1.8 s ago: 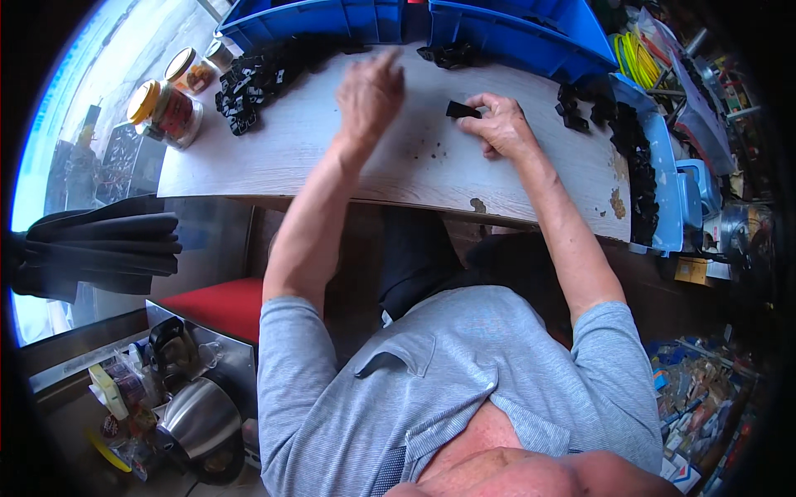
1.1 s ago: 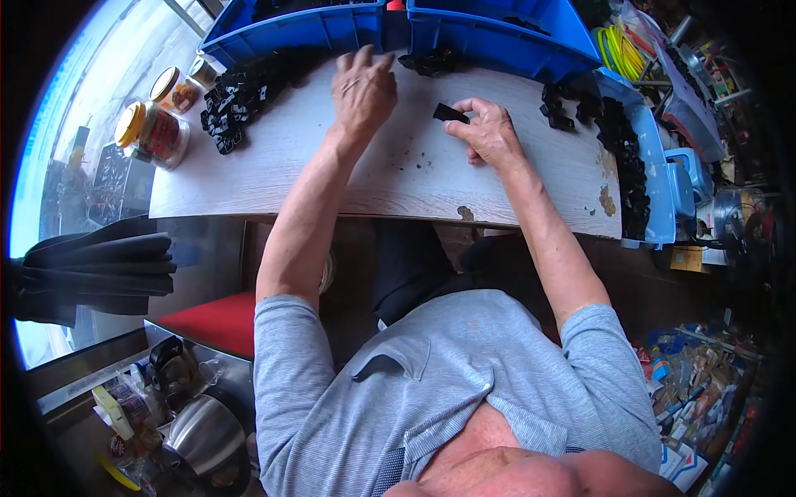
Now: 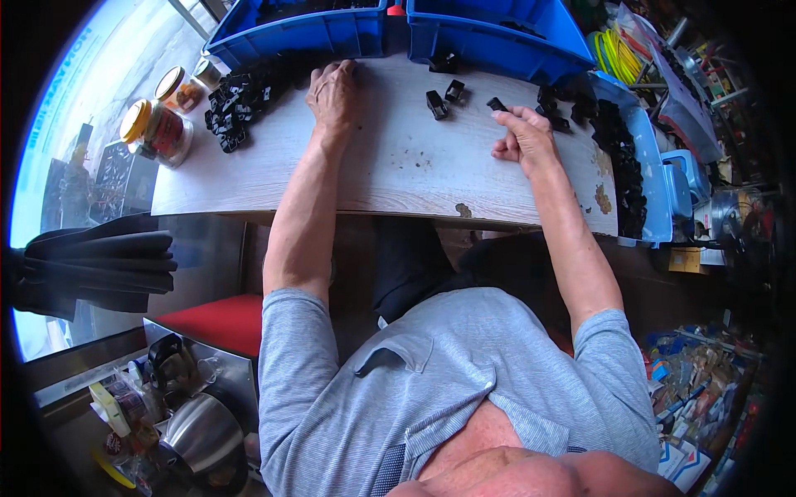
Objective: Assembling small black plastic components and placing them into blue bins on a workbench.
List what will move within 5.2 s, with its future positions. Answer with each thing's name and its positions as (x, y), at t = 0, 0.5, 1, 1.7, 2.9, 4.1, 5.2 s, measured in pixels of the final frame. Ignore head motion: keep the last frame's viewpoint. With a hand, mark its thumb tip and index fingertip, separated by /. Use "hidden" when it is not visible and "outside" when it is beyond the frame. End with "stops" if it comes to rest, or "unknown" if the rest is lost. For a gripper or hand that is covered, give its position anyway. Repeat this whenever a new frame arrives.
black plastic housing: (498, 106) (555, 106) hidden hidden hidden hidden hidden
black plastic housing: (437, 104) (437, 104) (440, 107) (441, 109) (442, 114) (540, 100) hidden
small black plastic insert: (352, 68) (371, 95) (431, 94) hidden hidden hidden hidden
small black plastic insert: hidden hidden hidden hidden hidden (264, 141) (394, 117)
left hand: (359, 75)/(354, 61) (370, 102)/(369, 88) (425, 99)/(420, 89) (425, 116)/(434, 102) (372, 120)/(387, 89) (262, 147)/(258, 144) (391, 126)/(391, 108)
right hand: (496, 115)/(499, 112) (555, 108)/(561, 109) (445, 113)/(448, 114) (441, 120)/(435, 103) (441, 124)/(443, 111) (534, 108)/(539, 107) (448, 105)/(459, 102)

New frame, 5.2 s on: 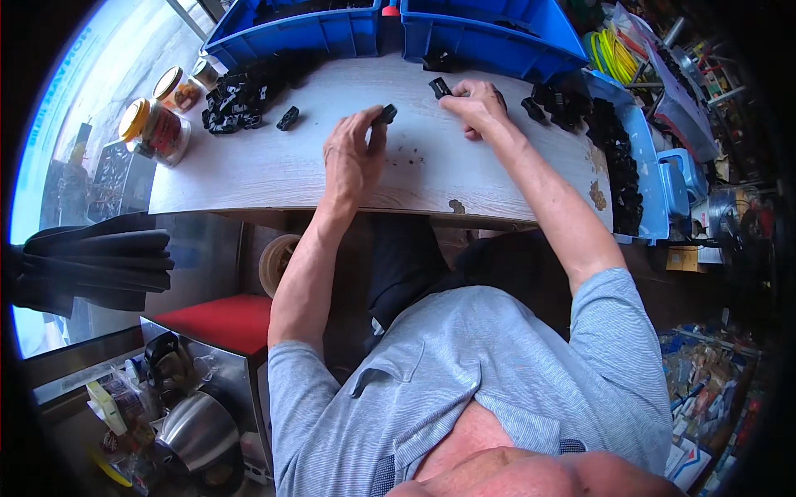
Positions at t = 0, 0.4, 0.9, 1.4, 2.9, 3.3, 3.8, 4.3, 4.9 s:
black plastic housing: (440, 88) (437, 121) (434, 126) (428, 128) hidden hidden hidden hidden hidden
small black plastic insert: (387, 114) (429, 123) hidden hidden hidden hidden hidden hidden hidden
small black plastic insert: (289, 118) (289, 118) (289, 118) (289, 118) (374, 105) (423, 108) hidden hidden hidden
black plastic housing: hidden hidden hidden hidden (428, 100) (440, 110) (445, 113) (436, 108) (474, 93)
left hand: (384, 123)/(383, 106) (419, 121)/(431, 108) (419, 126)/(433, 115) (398, 135)/(405, 112) (373, 119)/(373, 102) (414, 109)/(418, 94) (422, 127)/(439, 106) (272, 123)/(273, 97) (319, 127)/(331, 103)
right hand: (440, 103)/(452, 100) (443, 132)/(440, 123) (443, 134)/(437, 124) (436, 137)/(435, 124) (432, 104)/(434, 99) (440, 120)/(441, 106) (444, 123)/(440, 109) (438, 119)/(444, 109) (477, 103)/(482, 99)

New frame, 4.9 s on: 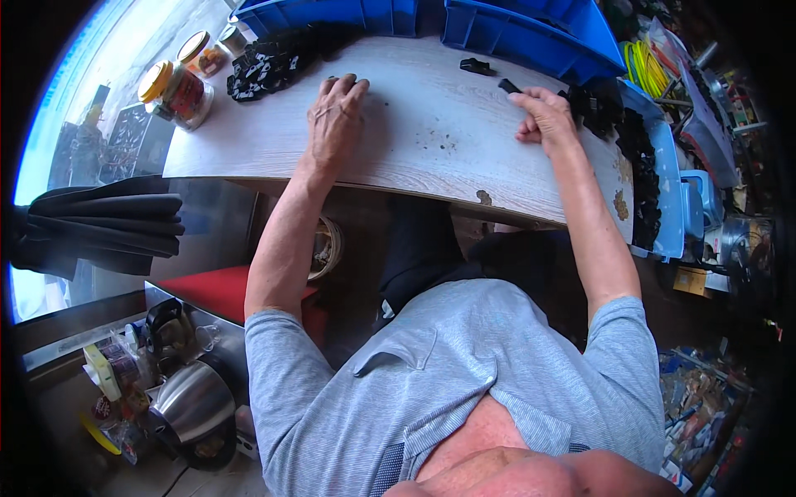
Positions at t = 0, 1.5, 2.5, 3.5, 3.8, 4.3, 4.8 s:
black plastic housing: (476, 67) (467, 70) (467, 106) (457, 109) (520, 111) (632, 163) hidden
left hand: (349, 103)/(363, 80) (427, 81)/(426, 70) (435, 125)/(465, 97) (446, 122)/(444, 91) (480, 133)/(464, 94) (565, 133)/(555, 81) (596, 144)/(591, 98)
right hand: (512, 97)/(517, 94) (471, 81)/(476, 78) (457, 114)/(451, 99) (459, 118)/(461, 106) (515, 121)/(521, 117) (633, 153)/(633, 156) (627, 167)/(632, 170)

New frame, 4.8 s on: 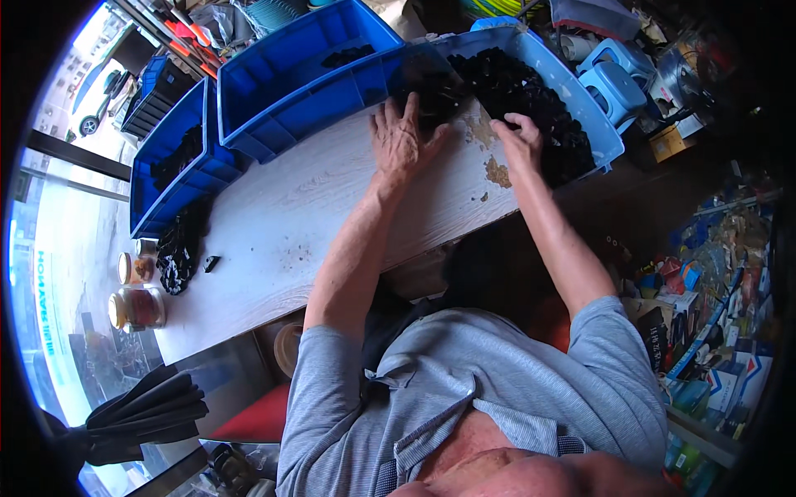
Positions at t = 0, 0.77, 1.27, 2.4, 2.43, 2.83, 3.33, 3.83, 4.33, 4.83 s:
small black plastic insert: (211, 263) (211, 263) (211, 263) (211, 263) (211, 263) (227, 249) stops
pile of black plastic housings: (432, 97) (487, 98) hidden hidden hidden hidden hidden hidden hidden hidden
pile of black plastic inserts: (180, 251) (180, 251) (180, 251) (176, 257) (178, 255) (190, 245) (198, 243) (202, 238) (193, 244) (193, 244)
left hand: (444, 129)/(410, 93) (481, 96)/(478, 80) (424, 195)/(425, 174) (202, 263)/(170, 267) (203, 261)/(172, 264) (216, 242)/(188, 237) (228, 279)/(198, 268) (221, 283)/(195, 273) (219, 297)/(201, 295) (213, 301)/(201, 295)
right hand: (494, 121)/(505, 116) (500, 114)/(506, 115) (492, 112)/(496, 116) (505, 114)/(510, 112) (506, 114)/(511, 112) (515, 114)/(520, 112) (504, 115)/(514, 113) (495, 111)/(503, 116) (482, 109)/(491, 115) (480, 106)/(489, 111)

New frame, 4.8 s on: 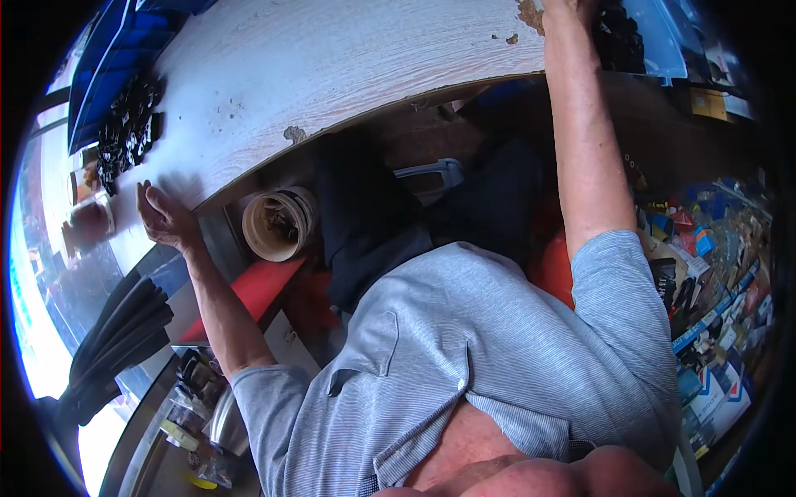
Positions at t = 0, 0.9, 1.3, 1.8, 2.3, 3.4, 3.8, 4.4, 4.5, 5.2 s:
left hand: (148, 189)/(139, 184) (152, 187)/(153, 180) (153, 189)/(155, 180) (155, 187)/(157, 176) (156, 188)/(159, 177) (158, 182)/(161, 173) (157, 188)/(160, 176) (162, 180)/(165, 172) stops

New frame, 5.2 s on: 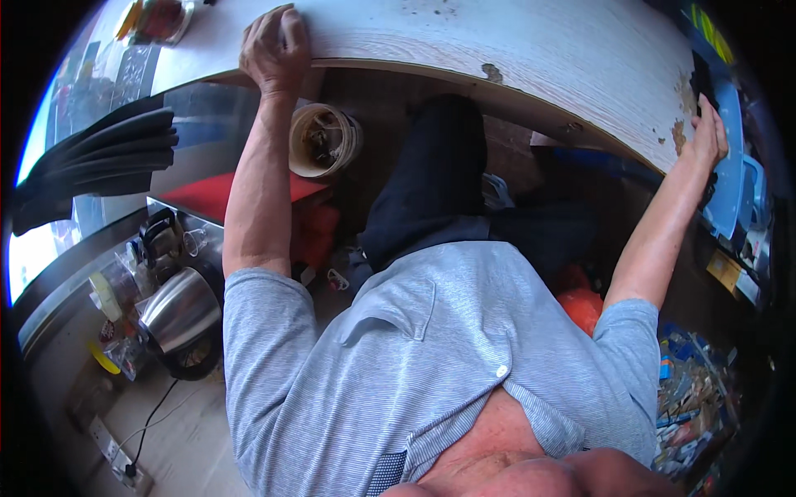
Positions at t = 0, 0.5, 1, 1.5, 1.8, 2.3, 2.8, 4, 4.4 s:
right hand: (699, 94)/(701, 101) (701, 98)/(703, 106) (699, 100)/(702, 104) (694, 103)/(694, 105) (691, 102)/(692, 103) (690, 101)/(689, 104) (692, 103)/(691, 108) (669, 6)/(677, 23) outside/(664, 14)

